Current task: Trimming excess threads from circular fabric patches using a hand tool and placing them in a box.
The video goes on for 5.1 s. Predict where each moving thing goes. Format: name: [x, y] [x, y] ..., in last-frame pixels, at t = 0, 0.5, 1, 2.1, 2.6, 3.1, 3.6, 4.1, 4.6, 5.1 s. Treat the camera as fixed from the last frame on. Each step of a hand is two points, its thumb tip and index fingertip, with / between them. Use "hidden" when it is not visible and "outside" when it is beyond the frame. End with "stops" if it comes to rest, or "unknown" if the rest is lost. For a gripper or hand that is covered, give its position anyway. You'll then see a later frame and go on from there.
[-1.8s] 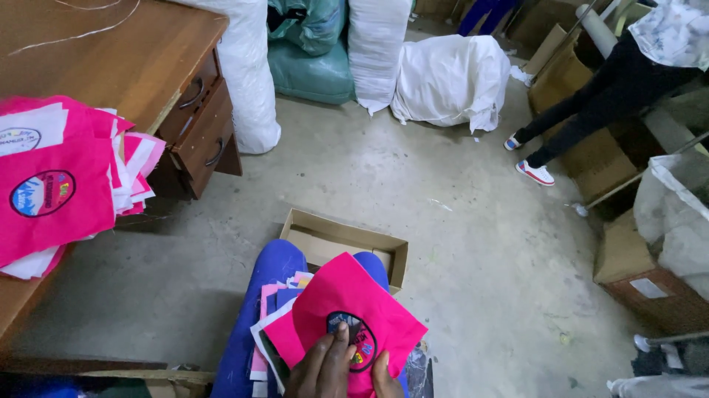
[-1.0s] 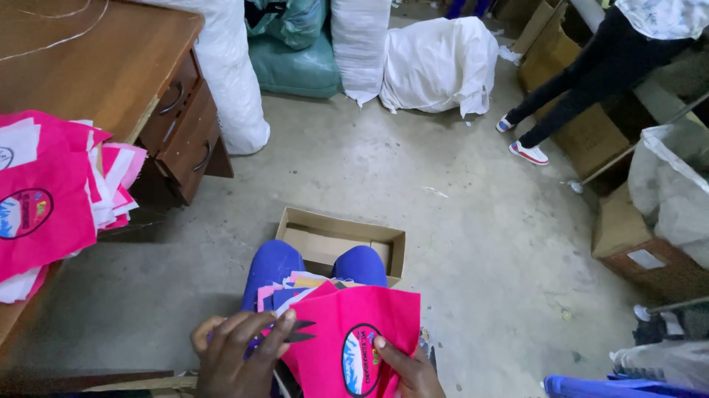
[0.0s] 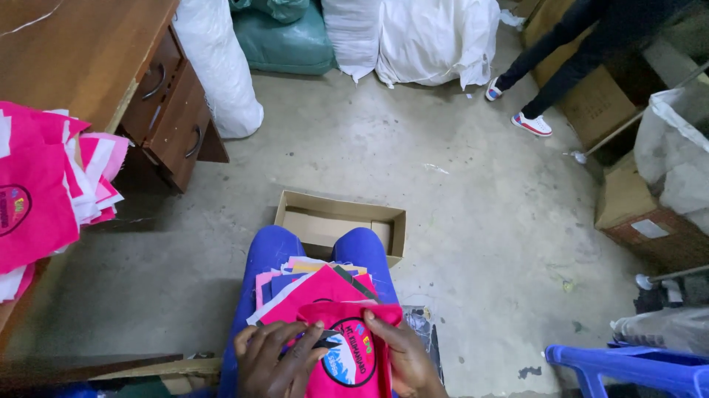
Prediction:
small black thread snips: [321, 341] [321, 339] [323, 334] [323, 337] [322, 343] [334, 330] stops
pink fabric square with round embroidered patch: [348, 350] [345, 352] [342, 357] [344, 356] [347, 335] [342, 324] stops
left hand: [328, 352]/[316, 325] [326, 347]/[321, 330] [324, 345]/[320, 320] [326, 346]/[321, 326] [326, 355]/[314, 328] [342, 334]/[325, 317] [341, 342]/[327, 322] stops
right hand: [367, 310]/[350, 301] [359, 317]/[337, 312] [349, 326]/[341, 307] [350, 323]/[342, 308] [365, 308]/[359, 293] [358, 315]/[361, 291] [361, 317]/[360, 292] [360, 319]/[357, 294] [361, 313]/[355, 290] [359, 312]/[350, 294]

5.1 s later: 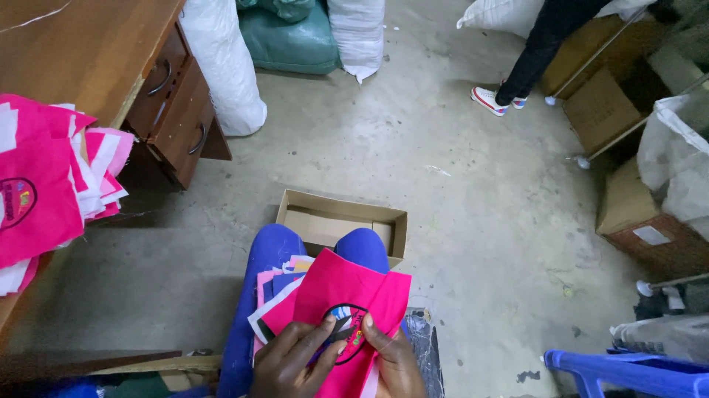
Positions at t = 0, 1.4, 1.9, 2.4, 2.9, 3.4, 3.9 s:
small black thread snips: [338, 332] [339, 330] [337, 330] [332, 344] stops
pink fabric square with round embroidered patch: [345, 328] [343, 329] [343, 330] [347, 342] stops
left hand: [341, 341]/[330, 318] [343, 346]/[330, 325] [343, 348]/[329, 325] [333, 364]/[329, 330] [333, 368]/[330, 334] [334, 374]/[334, 337] [331, 364]/[334, 332]

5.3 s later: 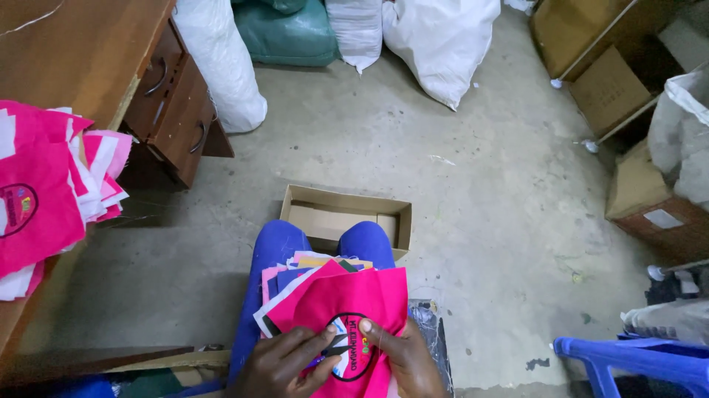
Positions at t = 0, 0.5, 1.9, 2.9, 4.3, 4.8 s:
small black thread snips: [333, 346] [335, 346] [336, 344] [335, 339] [341, 354] [344, 367]
left hand: [337, 368]/[332, 335] [336, 369]/[332, 335] [338, 363]/[334, 332] [330, 363]/[333, 333] [348, 370]/[341, 345] [349, 379]/[342, 351]
right hand: [362, 316]/[352, 300] [361, 318]/[354, 299] [364, 318]/[361, 297] [360, 320]/[355, 301] [363, 328]/[353, 314] [364, 325]/[351, 322]

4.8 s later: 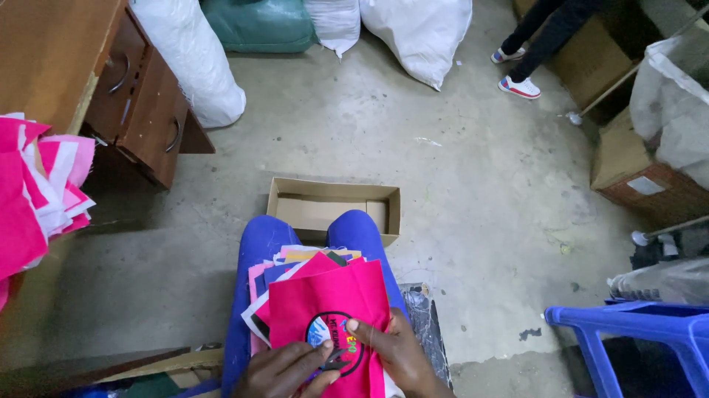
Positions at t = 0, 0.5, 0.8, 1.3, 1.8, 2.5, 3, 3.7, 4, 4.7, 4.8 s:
small black thread snips: [331, 362] [332, 352] [338, 356] [342, 356] [337, 357] [342, 351] [333, 351] [327, 364] [329, 355] [318, 344] [318, 342]
pink fabric square with round embroidered patch: [333, 338] [336, 335] [337, 335] [337, 336] [337, 338] [337, 338] [338, 337] [347, 321] [344, 319] [345, 333] [343, 337]
left hand: [337, 373]/[328, 346] [340, 363]/[326, 339] [343, 372]/[333, 345] [345, 372]/[337, 343] [336, 376]/[336, 344] [340, 370]/[337, 348] [329, 366]/[325, 338] [333, 375]/[319, 349] [332, 366]/[319, 350] [319, 375]/[312, 340] [321, 373]/[311, 339]
right hand: [348, 319]/[336, 315] [354, 310]/[338, 302] [355, 313]/[343, 302] [352, 312]/[337, 308] [349, 316]/[335, 314] [347, 316]/[334, 317] [352, 312]/[338, 306] [365, 296]/[358, 292] [362, 306]/[349, 297] [342, 333]/[345, 299] [339, 335]/[345, 301]

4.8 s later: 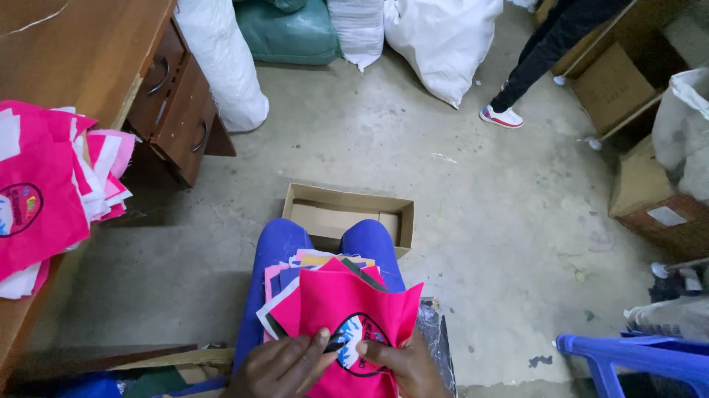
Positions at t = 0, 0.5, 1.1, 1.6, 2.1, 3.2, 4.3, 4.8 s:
small black thread snips: [332, 344] [337, 345] [331, 348] [329, 346] [330, 338] hidden [288, 288] hidden
pink fabric square with round embroidered patch: [358, 341] [359, 343] [361, 344] [360, 345] [357, 348] [344, 293] [323, 324] [329, 319]
left hand: [333, 375]/[327, 340] [331, 371]/[332, 340] [335, 367]/[330, 337] [328, 369]/[329, 341] [325, 371]/[329, 337] [366, 353]/[376, 313] [288, 297]/[301, 280] [290, 307]/[295, 296]
right hand: [355, 338]/[361, 306] [356, 345]/[371, 313] [361, 345]/[364, 307] [361, 347]/[362, 308] [357, 349]/[369, 314] [384, 269]/[358, 272] [343, 305]/[335, 288] [373, 302]/[375, 294]

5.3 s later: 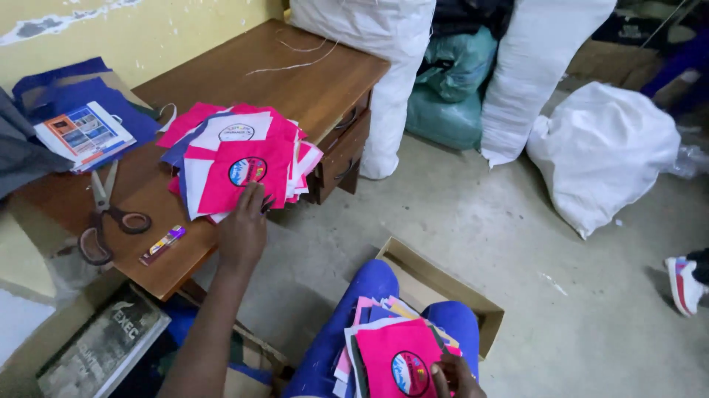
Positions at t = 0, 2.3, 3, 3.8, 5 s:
small black thread snips: hidden hidden [368, 341] [370, 334] [397, 346]
bunch of pink, white and blue embroidered fabric squares: [247, 172] [414, 345] [418, 344] [429, 361] [424, 368]
left hand: [267, 213]/[260, 197] [398, 331]/[373, 267] [389, 340]/[378, 314] [405, 343]/[392, 320] [385, 359]/[399, 328]
right hand: [431, 365]/[439, 362] [416, 390]/[366, 362] [432, 344]/[433, 332] [452, 354]/[446, 336] [441, 360]/[434, 339]

